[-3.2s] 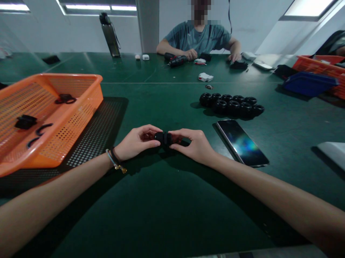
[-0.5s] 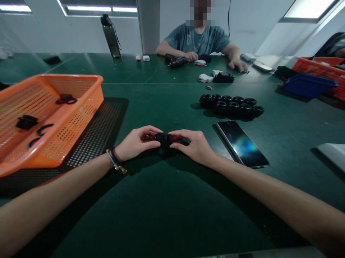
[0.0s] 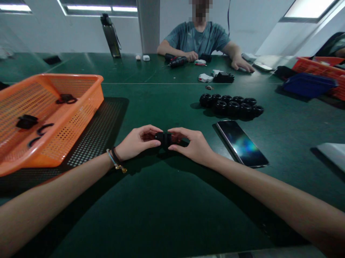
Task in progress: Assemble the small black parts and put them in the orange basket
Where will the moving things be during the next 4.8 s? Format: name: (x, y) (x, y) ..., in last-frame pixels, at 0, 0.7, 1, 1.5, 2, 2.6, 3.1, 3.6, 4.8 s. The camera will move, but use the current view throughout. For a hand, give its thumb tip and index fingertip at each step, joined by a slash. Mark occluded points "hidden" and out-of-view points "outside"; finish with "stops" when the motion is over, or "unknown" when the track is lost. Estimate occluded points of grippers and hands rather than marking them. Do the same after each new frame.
left hand: (162, 144)/(162, 135) (162, 146)/(161, 137) (162, 149)/(162, 139) (162, 148)/(162, 137) (164, 148)/(165, 137) (165, 148)/(166, 137) (165, 149)/(166, 137) (164, 143)/(164, 135) (165, 152)/(163, 139)
right hand: (168, 148)/(165, 135) (167, 145)/(166, 138) (167, 146)/(166, 139) (165, 148)/(166, 136) (165, 147)/(164, 137) (167, 145)/(163, 140) (166, 142)/(163, 147) (167, 147)/(164, 136) (166, 146)/(161, 146)

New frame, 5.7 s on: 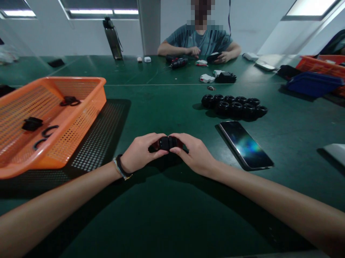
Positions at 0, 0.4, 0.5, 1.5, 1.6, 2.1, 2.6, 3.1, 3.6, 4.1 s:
left hand: (170, 150)/(167, 139) (169, 155)/(165, 142) (170, 154)/(165, 142) (169, 147)/(170, 143) (169, 148)/(169, 146) (169, 149)/(170, 142) (168, 150)/(168, 140) (169, 147)/(169, 147) (169, 148)/(169, 139) (169, 148)/(168, 139)

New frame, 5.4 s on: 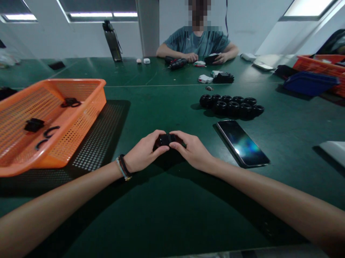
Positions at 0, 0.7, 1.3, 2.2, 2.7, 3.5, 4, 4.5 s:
black round plastic fitting with cap: (167, 140) (168, 142) (167, 143) (167, 143) (168, 141) (200, 112) (210, 107) (212, 107)
left hand: (167, 146)/(167, 138) (168, 147)/(167, 147) (167, 149)/(167, 142) (169, 148)/(168, 142) (170, 147)/(167, 140) (165, 148)/(174, 136) (168, 151)/(177, 142) (169, 156)/(177, 145)
right hand: (168, 143)/(166, 139) (168, 146)/(166, 140) (169, 144)/(165, 143) (169, 144)/(167, 141) (167, 143)/(165, 140) (194, 115)/(196, 109) (204, 110)/(209, 106) (207, 110)/(211, 105)

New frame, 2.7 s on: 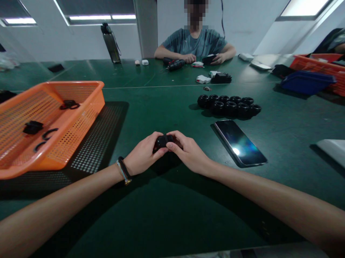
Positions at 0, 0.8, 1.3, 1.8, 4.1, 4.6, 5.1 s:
black round plastic fitting with cap: (165, 141) (197, 112) (207, 107) stops
left hand: (167, 147)/(165, 141) (163, 148)/(171, 137) (166, 152)/(174, 143) (167, 156)/(175, 145) (72, 105)/(77, 110) unknown
right hand: (164, 144)/(163, 141) (192, 115)/(194, 109) (201, 111)/(207, 106) (205, 110)/(209, 105) (162, 150)/(157, 138) stops

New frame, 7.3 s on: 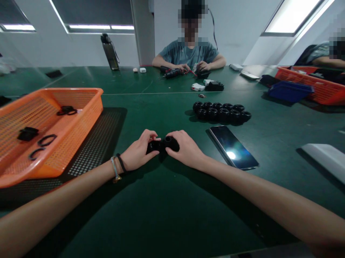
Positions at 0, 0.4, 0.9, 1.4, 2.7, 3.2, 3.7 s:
black threaded plastic body: (171, 143) (171, 144) (168, 140) (165, 144) stops

